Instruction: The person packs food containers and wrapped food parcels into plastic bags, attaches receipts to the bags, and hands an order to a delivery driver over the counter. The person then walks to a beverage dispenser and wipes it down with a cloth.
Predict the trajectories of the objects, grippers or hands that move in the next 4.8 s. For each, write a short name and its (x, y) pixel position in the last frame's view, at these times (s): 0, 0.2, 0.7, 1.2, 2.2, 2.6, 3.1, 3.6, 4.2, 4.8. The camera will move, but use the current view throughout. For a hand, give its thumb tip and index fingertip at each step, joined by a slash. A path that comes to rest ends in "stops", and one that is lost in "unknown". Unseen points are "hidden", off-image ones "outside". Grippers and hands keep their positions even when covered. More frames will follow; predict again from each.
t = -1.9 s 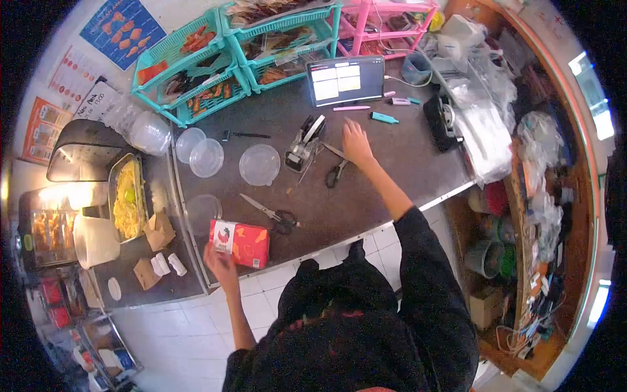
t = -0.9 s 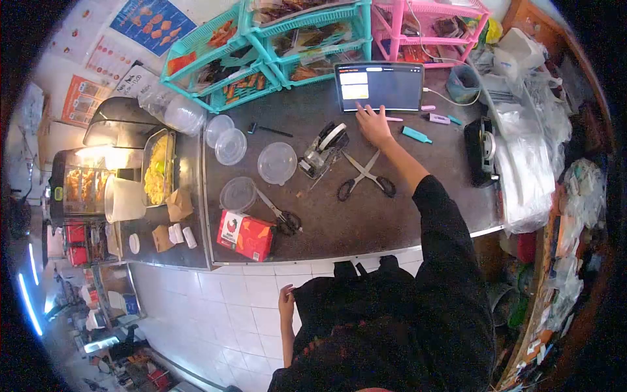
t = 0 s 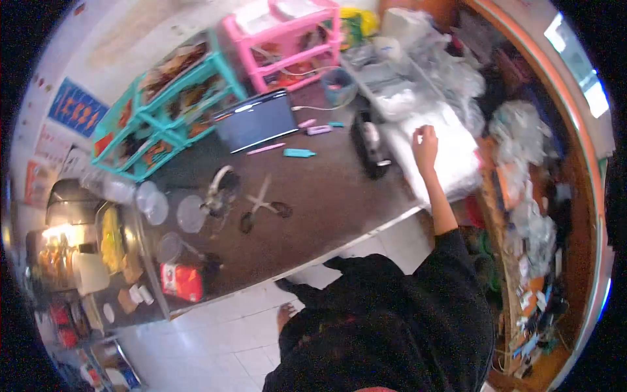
clear plastic bag: hidden hidden (432, 154) (465, 70) (386, 195) (337, 192) (331, 201) (418, 232) (420, 190) (438, 212)
clear plastic bag: hidden hidden hidden hidden (442, 162) (427, 147) (442, 144) stops
left hand: (287, 305)/(289, 301) (299, 297)/(301, 294) (303, 327)/(305, 325) (374, 254)/(374, 247) (329, 222)/(339, 214) (327, 222)/(315, 227) (312, 231)/(317, 229) (406, 242)/(400, 239) (447, 222)/(434, 212) (413, 267)/(409, 265)
right hand: (413, 137)/(416, 135) (445, 143)/(443, 137) (435, 124)/(436, 125) (515, 84)/(520, 86) (468, 136)/(466, 132) (472, 129)/(472, 126) (410, 176)/(404, 169) (426, 249)/(422, 237) (460, 222)/(451, 201) (461, 163)/(463, 156)

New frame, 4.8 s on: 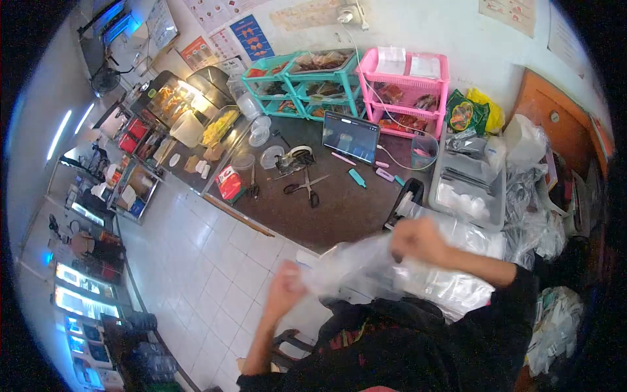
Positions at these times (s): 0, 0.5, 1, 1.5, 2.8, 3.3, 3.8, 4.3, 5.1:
red food box: (228, 183) (228, 183) (228, 183) (228, 183) (235, 205) (269, 201) (270, 184) (305, 212) (298, 202)
clear plastic bag: (351, 267) (371, 266) (360, 237) (324, 229) (260, 213) (270, 197) (275, 185) (317, 210) (309, 215)
left hand: (303, 280)/(299, 271) (345, 270)/(343, 260) (348, 226)/(349, 221) (283, 215)/(282, 208) (227, 202)/(237, 201) (232, 158)/(241, 159) (237, 199)/(235, 178) (313, 222)/(314, 206) (276, 225)/(282, 216)
right hand: (394, 247)/(403, 245) (419, 244)/(414, 229) (483, 173)/(487, 162) (330, 247)/(335, 243) (251, 224)/(243, 191) (289, 218)/(296, 207) (338, 169)/(329, 160) (312, 214)/(318, 206) (294, 213)/(289, 212)

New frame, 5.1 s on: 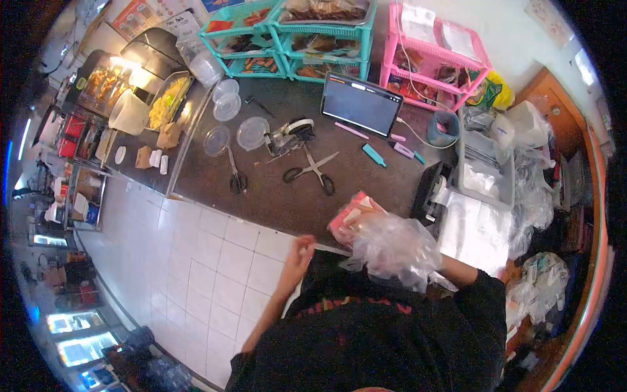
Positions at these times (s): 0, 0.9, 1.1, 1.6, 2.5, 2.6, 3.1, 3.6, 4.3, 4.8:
red food box: (358, 221) (372, 220) (371, 216) (367, 215) (368, 212) (366, 212) (369, 218) (369, 218) (366, 220) (369, 224)
clear plastic bag: (380, 240) (355, 230) (371, 202) (365, 216) (366, 219) (364, 219) (366, 207) (362, 207) (364, 217) (370, 218)
left hand: (319, 248)/(318, 230) (343, 183)/(356, 184) (358, 197)/(348, 173) (358, 215)/(359, 203) (354, 224)/(357, 212) (351, 222)/(356, 212) (359, 210)/(358, 202) (363, 209)/(363, 205) (361, 221)/(362, 211) (358, 214)/(361, 205)
right hand: (369, 246)/(353, 240) (353, 221)/(349, 210) (357, 215)/(362, 190) (435, 127)/(435, 126) (378, 209)/(376, 199) (378, 213)/(378, 203) (375, 221)/(375, 209) (374, 216)/(376, 213) stops

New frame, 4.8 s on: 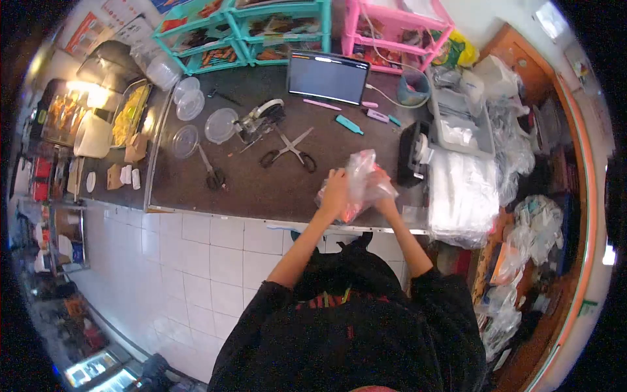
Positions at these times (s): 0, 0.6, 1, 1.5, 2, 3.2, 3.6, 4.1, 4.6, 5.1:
clear plastic bag: (359, 186) (322, 167) (350, 176) (415, 198) stops
bagged orange box with receipt: hidden (504, 262) (504, 262) (504, 262) (504, 262) (538, 269) (556, 252) (567, 257) (581, 265) (585, 253)
bagged drink can: hidden (521, 239) (521, 239) (521, 239) (520, 236) (581, 262) (598, 265) hidden (601, 225) (603, 224)
left hand: (345, 185)/(346, 176) (313, 171)/(317, 167) (479, 172)/(492, 161) (502, 252)/(508, 231) (513, 238)/(515, 225) (580, 253)/(577, 254) unknown
right hand: (366, 186)/(367, 181) (369, 276)/(366, 269) (392, 295)/(389, 290) (481, 319)/(486, 310) (520, 281)/(521, 277) (542, 305)/(541, 300) (553, 272)/(547, 264) (577, 292)/(575, 288) (589, 290)/(588, 284) (591, 279)/(585, 278)

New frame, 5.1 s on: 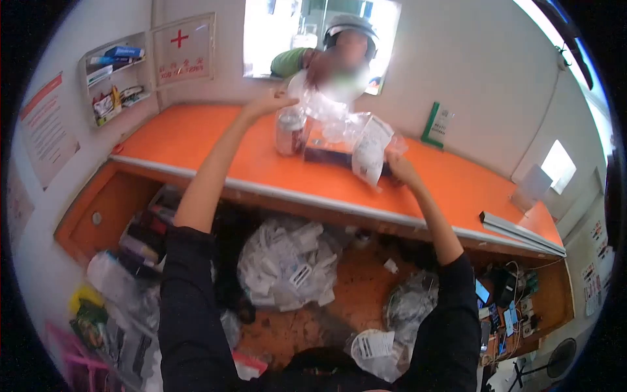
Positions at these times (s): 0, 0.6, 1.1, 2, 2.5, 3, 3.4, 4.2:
left hand: (299, 107)/(286, 95) outside outside unknown
right hand: (390, 147)/(386, 159) outside unknown

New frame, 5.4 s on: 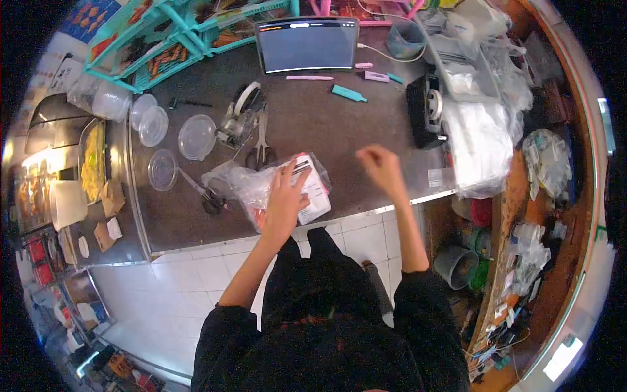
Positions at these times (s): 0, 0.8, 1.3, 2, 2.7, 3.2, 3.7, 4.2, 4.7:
red food box: (287, 196) (285, 192) (286, 193) (286, 193) (282, 199) (447, 177) (608, 190) (606, 195) (607, 198)
clear plastic bag: (266, 191) (266, 183) (271, 186) (271, 186) (267, 181) (455, 153) hidden (608, 195) (609, 197)
white paper receipt: (309, 188) (312, 193) (306, 189) (306, 189) (301, 190) (465, 182) (608, 197) (607, 202) (607, 203)
strip of clear tape: hidden (436, 132) (443, 172) (322, 199) (297, 194) hidden hidden hidden hidden
left hand: (304, 199)/(309, 169) (329, 169)/(317, 143) (438, 146)/(441, 149) (300, 208)/(293, 204) (264, 206)/(250, 181) (441, 163)/(450, 136) (486, 211)/(481, 204) (448, 216)/(442, 213) (458, 156)/(449, 149)
right hand: (364, 154)/(364, 155) (418, 137)/(424, 139) (445, 192)/(443, 194) (355, 186)/(350, 175) (324, 185)/(334, 181) (462, 168)/(444, 152) (608, 204)/(604, 207) (593, 180)/(594, 180) (484, 165)/(483, 154)

